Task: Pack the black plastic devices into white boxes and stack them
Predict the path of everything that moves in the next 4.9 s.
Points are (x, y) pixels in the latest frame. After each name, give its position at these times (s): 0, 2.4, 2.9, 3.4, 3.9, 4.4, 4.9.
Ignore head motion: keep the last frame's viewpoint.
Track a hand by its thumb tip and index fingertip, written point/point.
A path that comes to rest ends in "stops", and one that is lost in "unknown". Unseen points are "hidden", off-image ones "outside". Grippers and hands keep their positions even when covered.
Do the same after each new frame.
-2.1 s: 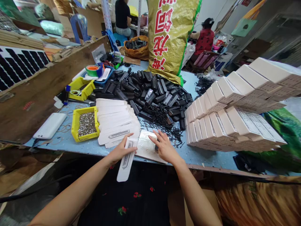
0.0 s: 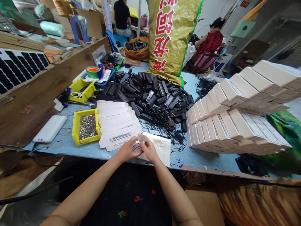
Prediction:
white cardboard box: (137, 146) outside (291, 137) (282, 131) stops
black plastic device: hidden hidden hidden hidden (147, 117) (159, 142) (165, 144)
small metal piece: hidden hidden hidden hidden hidden (146, 145) (129, 140)
left hand: (141, 150)/(139, 138) outside (130, 173)/(131, 171) (122, 141)/(122, 134) (92, 128)/(94, 130) (145, 145)/(144, 145) (130, 140)/(130, 140)
right hand: (143, 141)/(141, 134) (286, 135)/(290, 132) (298, 133)/(288, 131) unknown

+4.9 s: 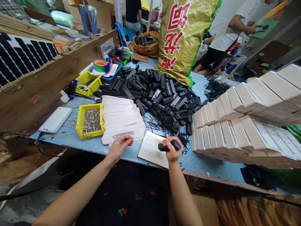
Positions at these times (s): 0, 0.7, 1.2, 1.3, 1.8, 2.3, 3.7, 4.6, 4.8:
white cardboard box: (123, 134) (123, 134) (125, 133) (126, 132) (136, 160) (138, 161) (137, 143) (137, 140) (137, 140)
black plastic device: (169, 146) (170, 147) (171, 146) (173, 147) (165, 142) (165, 142) (154, 147) (136, 142) (138, 141)
thin black plastic pin: hidden hidden hidden hidden hidden hidden hidden (158, 136) (143, 139)
left hand: (133, 139)/(132, 138) (128, 141)/(128, 132) (126, 138)/(126, 131) (126, 137)/(125, 134) (141, 157)/(145, 154) (145, 171)/(149, 155) (131, 138)/(135, 138) (138, 148)/(135, 132) (139, 148)/(136, 131)
right hand: (166, 141)/(166, 143) (178, 140)/(179, 143) (174, 141)/(175, 142) (172, 139)/(173, 140) (143, 155)/(142, 147) (145, 164)/(149, 163) (149, 153)/(158, 141) (161, 134)/(162, 131) (147, 138)/(147, 137)

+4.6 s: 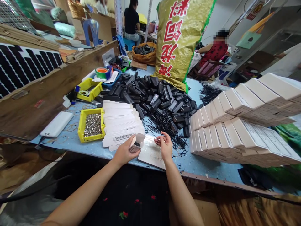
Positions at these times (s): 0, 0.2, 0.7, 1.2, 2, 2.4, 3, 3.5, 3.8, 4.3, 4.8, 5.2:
white cardboard box: (137, 143) (137, 143) (137, 144) (136, 145) (252, 146) (284, 140) stops
black plastic device: hidden hidden hidden hidden hidden hidden (145, 121) (162, 143) (161, 145) (162, 146) (163, 146) (167, 151)
small metal piece: hidden hidden hidden hidden hidden hidden (111, 139) (148, 147) (148, 149) (151, 148) (150, 151) hidden
thin black plastic pin: (157, 138) (144, 141) (145, 141) hidden hidden hidden hidden hidden hidden hidden hidden hidden
left hand: (139, 150)/(135, 135) (139, 151)/(136, 134) (139, 150)/(139, 137) (140, 149)/(136, 131) (127, 141)/(122, 128) (95, 130)/(96, 130) (111, 139)/(111, 138) (149, 149)/(147, 147) (151, 150)/(146, 147) (152, 152)/(149, 148) (150, 151)/(151, 154) (129, 147)/(129, 136)
right hand: (160, 136)/(161, 133) (147, 140)/(147, 139) (144, 139)/(143, 142) (138, 142)/(135, 137) (235, 160)/(265, 149) (251, 137)/(255, 135) (151, 123)/(151, 123) (171, 136)/(169, 136) (173, 137)/(170, 138) (173, 138)/(171, 139) (171, 138)/(170, 139) (164, 149)/(165, 149)

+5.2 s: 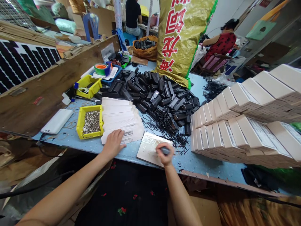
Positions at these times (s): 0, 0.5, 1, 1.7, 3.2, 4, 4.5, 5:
white cardboard box: (124, 134) (126, 147) (130, 159) (134, 164) (146, 152) (136, 140) (137, 145) (137, 147)
black plastic device: (165, 150) (161, 149) (162, 147) (162, 147) (167, 157) (137, 140) hidden hidden
thin black plastic pin: hidden hidden hidden hidden hidden (186, 155) (143, 142) hidden
left hand: (127, 144)/(127, 133) (132, 145)/(135, 146) (130, 172)/(134, 144) (142, 167)/(141, 136) (146, 160)/(144, 143) (137, 149)/(136, 134) (137, 152)/(139, 140) (140, 150)/(135, 130)
right hand: (161, 148)/(162, 148) (156, 142)/(159, 134) (135, 167)/(138, 166) (146, 152)/(139, 147) (159, 163)/(168, 145) (185, 154)/(185, 155) (142, 143)/(142, 139) (139, 143)/(135, 138)

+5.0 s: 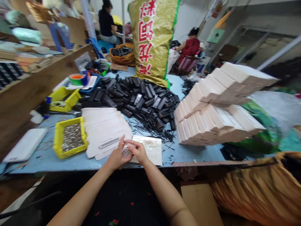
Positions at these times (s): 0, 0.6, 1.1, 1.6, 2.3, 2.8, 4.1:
white cardboard box: (126, 151) (125, 156) (235, 114) stops
black plastic device: hidden hidden hidden (160, 121) (155, 146) (147, 145) (155, 142)
small metal piece: hidden hidden hidden hidden (127, 149) (120, 140) (143, 146)
left hand: (129, 153)/(122, 135) (129, 148)/(120, 133) (109, 147)/(108, 141) (78, 138)/(79, 136) (127, 148)/(125, 147) (120, 142)/(117, 140) (144, 147)/(137, 144)
right hand: (127, 146)/(122, 142) (125, 168)/(133, 141) (241, 116)/(254, 112) (159, 123)/(161, 121) (153, 146)/(153, 142) (149, 152)/(151, 144) (166, 134)/(164, 135)

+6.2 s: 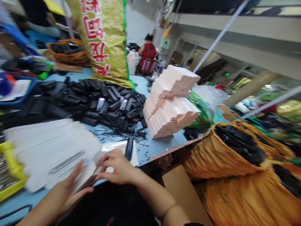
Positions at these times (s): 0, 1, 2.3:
white cardboard box: (89, 173) (86, 185) (92, 159)
black plastic device: (129, 149) (127, 156) (94, 161)
right hand: (94, 183)/(102, 177) (126, 156)/(115, 155) (100, 145)/(99, 141)

